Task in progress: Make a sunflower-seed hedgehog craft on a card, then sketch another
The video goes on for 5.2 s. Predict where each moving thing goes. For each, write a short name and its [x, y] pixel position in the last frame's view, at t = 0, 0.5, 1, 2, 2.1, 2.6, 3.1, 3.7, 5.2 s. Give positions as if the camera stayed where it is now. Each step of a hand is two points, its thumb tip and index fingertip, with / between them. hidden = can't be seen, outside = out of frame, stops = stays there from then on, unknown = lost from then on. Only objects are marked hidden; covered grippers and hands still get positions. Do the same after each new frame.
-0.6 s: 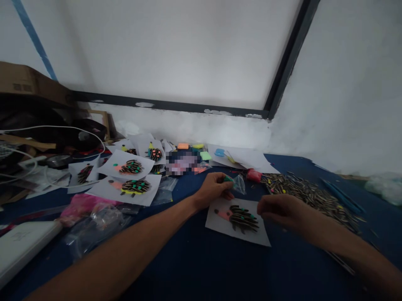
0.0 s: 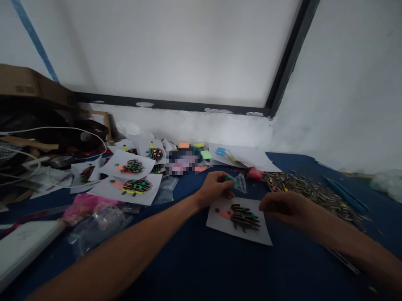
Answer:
small clear bag of green clay: [236, 181] [236, 181] [236, 181] [236, 181] [236, 181] [236, 181] [236, 181] [236, 181] [248, 189]
left hand: [235, 183]/[234, 182] [235, 183]/[234, 182] [236, 183]/[234, 182] [234, 183]/[233, 182] [235, 183]/[234, 182] [235, 183]/[234, 182] [235, 183]/[234, 182] [236, 182]/[234, 182] [247, 182]/[243, 187]
right hand: [261, 214]/[261, 217] [261, 214]/[259, 218] [261, 220]/[263, 224] [258, 221]/[256, 226] [259, 222]/[256, 226] [256, 222]/[255, 226] [258, 221]/[255, 226] [256, 221]/[254, 225] [255, 193]/[258, 203]

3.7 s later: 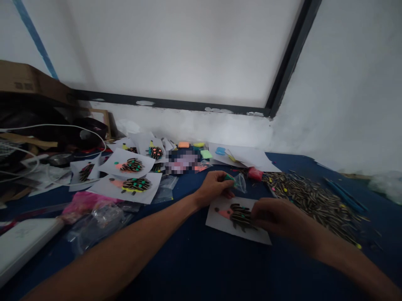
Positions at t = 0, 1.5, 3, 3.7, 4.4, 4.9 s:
small clear bag of green clay: [236, 181] [248, 189] [250, 183] [259, 174] [257, 174] [262, 172]
left hand: [236, 182]/[234, 182] [247, 181]/[243, 186] [256, 182]/[256, 183] [257, 182]/[253, 184] [253, 177]/[247, 184] [256, 176]/[248, 181]
right hand: [256, 221]/[253, 225] [254, 193]/[258, 203] [260, 186]/[260, 193] [273, 174]/[274, 192] [270, 175]/[271, 192] [269, 176]/[271, 193]

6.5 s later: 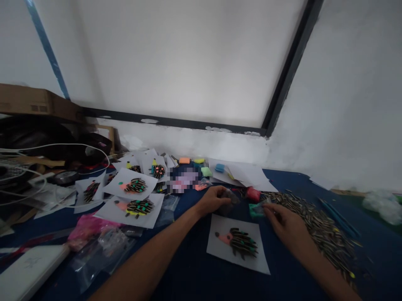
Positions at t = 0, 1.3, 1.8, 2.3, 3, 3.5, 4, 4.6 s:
small clear bag of green clay: [259, 209] [257, 211] hidden hidden [250, 214] stops
small clear bag of dark clay: [229, 200] [227, 203] [231, 203] [231, 202] [237, 201] [245, 197] [246, 201] [241, 205]
left hand: [234, 203]/[233, 197] [237, 198]/[233, 200] [239, 195]/[236, 200] [241, 189]/[236, 198] [246, 193]/[241, 199] [248, 202]/[244, 200] [236, 203]/[236, 196] [222, 220]/[225, 219]
right hand: [266, 210]/[261, 209] [269, 209]/[264, 209] [245, 205]/[242, 205] [244, 201]/[239, 197] [246, 201]/[245, 200] [252, 198]/[252, 204] [257, 200]/[257, 209] [256, 205]/[253, 202]

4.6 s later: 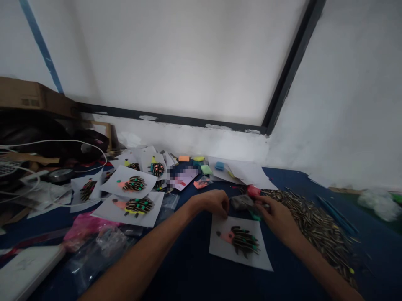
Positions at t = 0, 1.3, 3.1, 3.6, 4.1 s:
white card with seed hedgehog, pink face and dark nose: [240, 241] [240, 238] [241, 207] [237, 214] [237, 220]
right hand: [258, 203]/[254, 200] [253, 221]/[261, 229] [258, 208]/[268, 220] [254, 212]/[257, 220] [251, 216]/[254, 222]

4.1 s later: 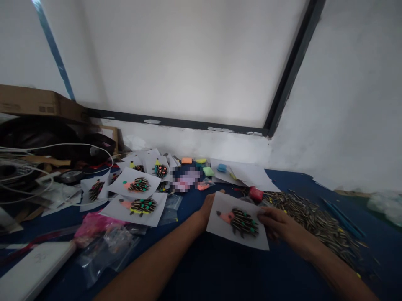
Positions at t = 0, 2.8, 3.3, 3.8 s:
white card with seed hedgehog, pink face and dark nose: [238, 221] [219, 206] [197, 205] [155, 186]
right hand: [252, 217]/[255, 223] [236, 210]/[241, 216] [215, 206]/[216, 211] [171, 186]/[170, 188]

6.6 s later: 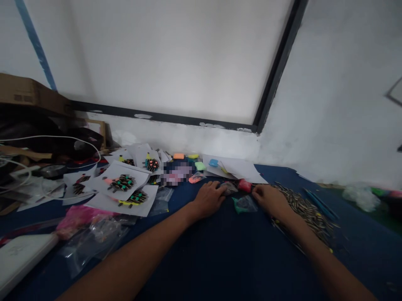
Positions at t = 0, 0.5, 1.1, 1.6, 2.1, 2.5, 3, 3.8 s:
small clear bag of green clay: [244, 204] [240, 206] [240, 206] [240, 206] [239, 198] [238, 193] [247, 196] [250, 196]
blank white card: hidden hidden [225, 176] [220, 184] [241, 219] [240, 229] [243, 229] [249, 219]
left hand: [224, 197]/[228, 188] [223, 196]/[229, 185] [219, 181]/[223, 176] [211, 178]/[209, 168] [223, 204]/[223, 200] [223, 209]/[217, 206] [228, 196]/[230, 193] [223, 208]/[221, 209]
right hand: [254, 192]/[253, 197] [229, 178]/[227, 176] [237, 187]/[228, 182] [237, 199]/[239, 203] unknown

